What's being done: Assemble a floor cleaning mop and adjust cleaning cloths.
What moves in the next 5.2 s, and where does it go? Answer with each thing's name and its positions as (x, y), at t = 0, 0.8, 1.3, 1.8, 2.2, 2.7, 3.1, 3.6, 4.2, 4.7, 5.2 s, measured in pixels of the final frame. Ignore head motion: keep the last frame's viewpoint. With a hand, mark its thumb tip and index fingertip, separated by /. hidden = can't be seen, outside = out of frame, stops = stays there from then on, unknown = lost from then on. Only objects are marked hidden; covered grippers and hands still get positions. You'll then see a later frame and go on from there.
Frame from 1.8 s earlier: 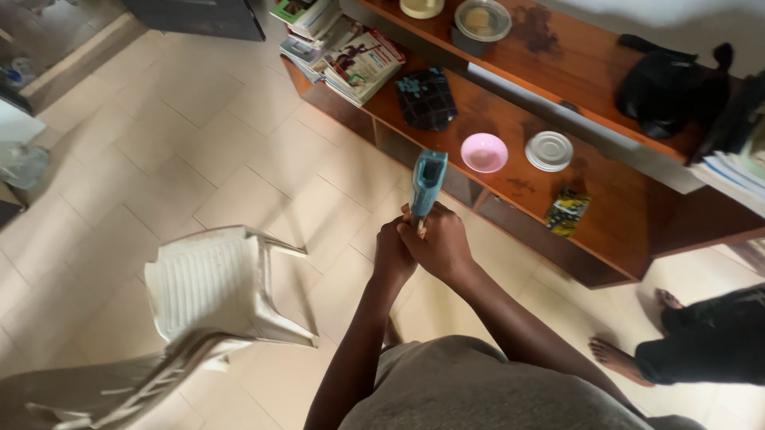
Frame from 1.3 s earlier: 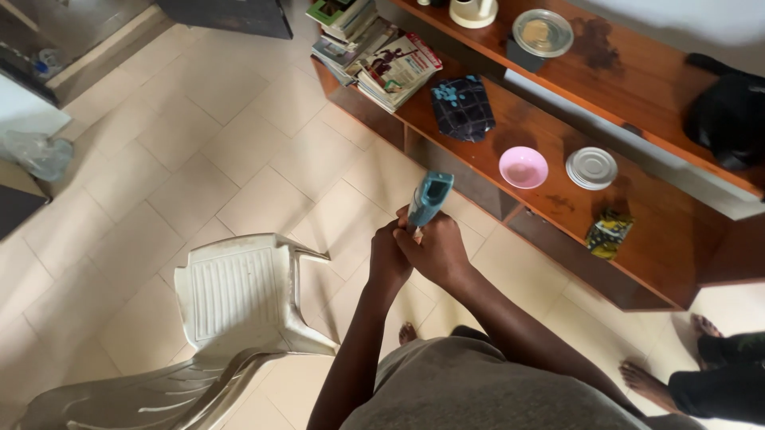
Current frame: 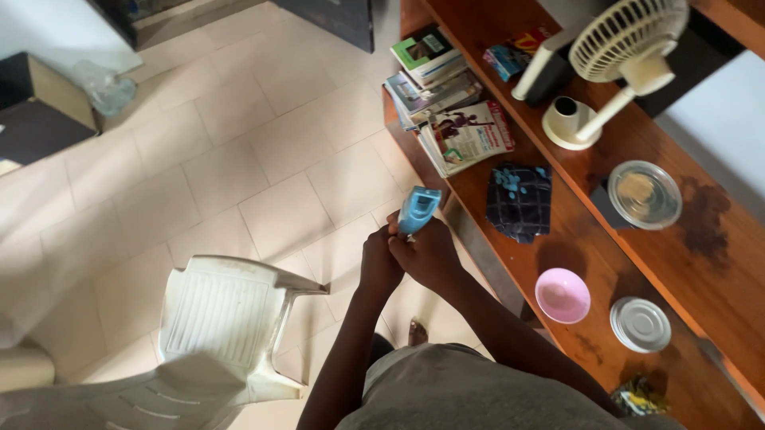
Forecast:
teal broom with metal handle: (409, 231) (354, 147) (307, 118) (278, 106) (266, 52) (269, 16) outside outside outside outside outside
left hand: (408, 242)/(404, 240) (359, 168)/(355, 169) (312, 136)/(310, 137) (290, 122)/(287, 124) (280, 74)/(277, 78) (280, 35)/(277, 35) (276, 14)/(275, 15) outside outside outside outside
right hand: (392, 241)/(393, 229) (339, 156)/(341, 148) (290, 124)/(292, 117) (261, 106)/(262, 98) (252, 53)/(251, 42) (257, 14)/(255, 5) outside outside outside outside outside

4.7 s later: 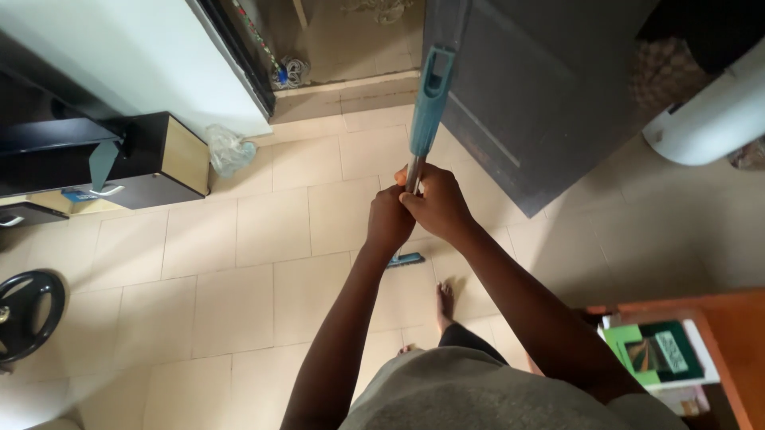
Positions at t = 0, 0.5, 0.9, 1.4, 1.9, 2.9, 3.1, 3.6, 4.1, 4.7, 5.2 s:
teal broom with metal handle: (412, 183) (428, 117) (434, 85) (421, 50) (384, 22) outside outside outside outside outside outside
left hand: (414, 199)/(414, 199) (426, 136)/(428, 136) (432, 106)/(433, 106) (420, 75)/(423, 71) (383, 48)/(386, 45) (341, 19)/(344, 13) (338, 3)/outside outside outside outside outside
right hand: (405, 195)/(401, 179) (425, 122)/(419, 110) (432, 90)/(425, 77) (418, 51)/(412, 39) (377, 24)/(373, 13) outside outside (343, 8)/(343, 5) outside outside outside

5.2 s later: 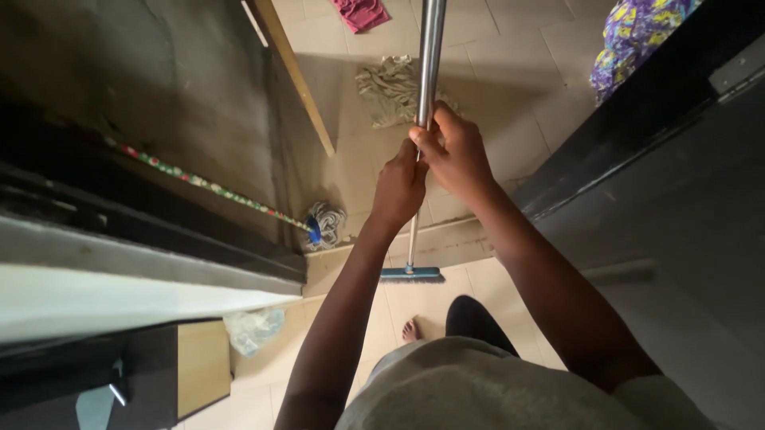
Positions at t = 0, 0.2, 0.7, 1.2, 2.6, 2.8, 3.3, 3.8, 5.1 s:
teal broom with metal handle: (422, 137) (414, 123) (399, 69) outside outside outside outside outside outside
left hand: (425, 159)/(418, 147) (416, 143)/(411, 128) (401, 102)/(399, 82) (422, 67)/(412, 59) outside outside outside outside outside
right hand: (413, 130)/(421, 125) (403, 113)/(410, 106) (388, 68)/(394, 61) outside outside outside outside outside outside

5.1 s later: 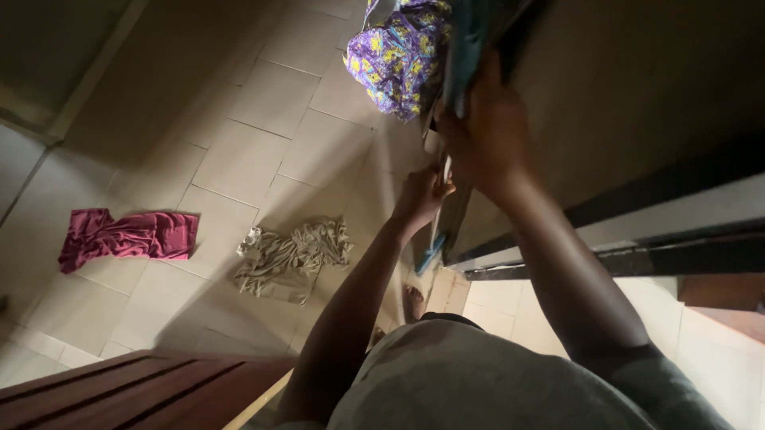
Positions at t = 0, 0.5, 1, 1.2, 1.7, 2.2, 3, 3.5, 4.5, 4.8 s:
teal broom with metal handle: (446, 170) (433, 145) (400, 124) (397, 106) (398, 79) (338, 57) (306, 18) outside outside outside
left hand: (454, 184)/(447, 172) (432, 163)/(428, 139) (397, 144)/(394, 135) (394, 126)/(389, 120) (410, 113)/(409, 100) (353, 93)/(349, 87) (333, 62)/(324, 52) (352, 39)/(350, 34) (315, 10)/(308, 5) outside
right hand: (439, 105)/(477, 53) (428, 95)/(453, 49) (411, 89)/(424, 45) (415, 64)/(432, 23) outside outside outside outside outside outside

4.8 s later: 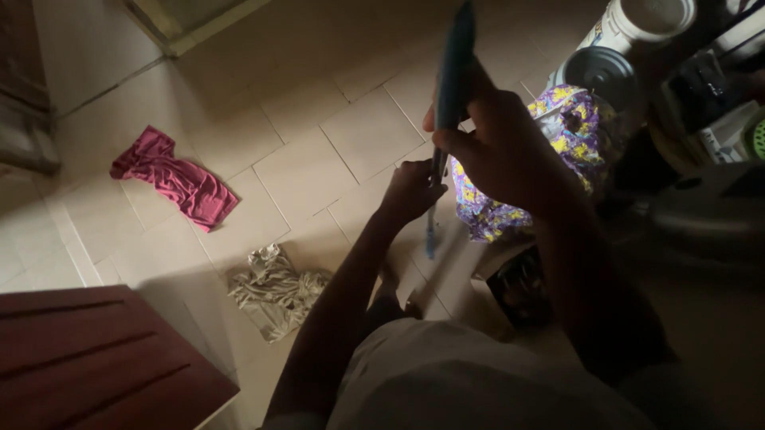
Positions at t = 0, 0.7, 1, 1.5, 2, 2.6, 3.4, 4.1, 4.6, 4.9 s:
teal broom with metal handle: (436, 171) (375, 99) (354, 77) (391, 46) (414, 29) (382, 14) outside outside outside outside
left hand: (445, 188)/(440, 176) (380, 123)/(384, 118) (362, 104)/(364, 99) (407, 85)/(402, 76) (418, 69)/(417, 67) (378, 55)/(377, 49) (421, 25)/(415, 17) outside outside outside
right hand: (437, 134)/(439, 102) (374, 35)/(373, 15) (356, 7)/outside outside outside outside outside outside outside outside

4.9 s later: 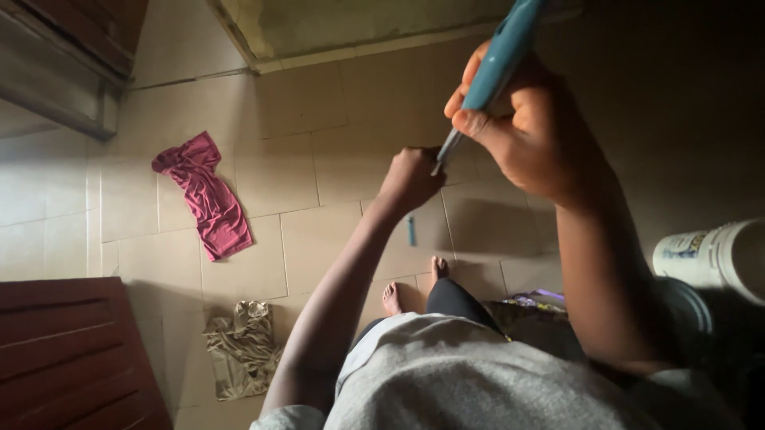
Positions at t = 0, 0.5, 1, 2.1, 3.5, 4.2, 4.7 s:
teal broom with metal handle: (440, 161) (466, 123) (422, 103) (438, 69) (300, 37) (285, 53) (287, 91)
left hand: (442, 177)/(439, 163) (462, 144)/(457, 138) (410, 128)/(409, 121) (436, 100)/(433, 96) (315, 75)/(306, 62) (305, 84)/(299, 95) (304, 135)/(300, 125)
right hand: (455, 113)/(467, 87) (469, 69)/(474, 52) (450, 44)/(455, 21) (430, 1)/outside outside outside (216, 4)/outside

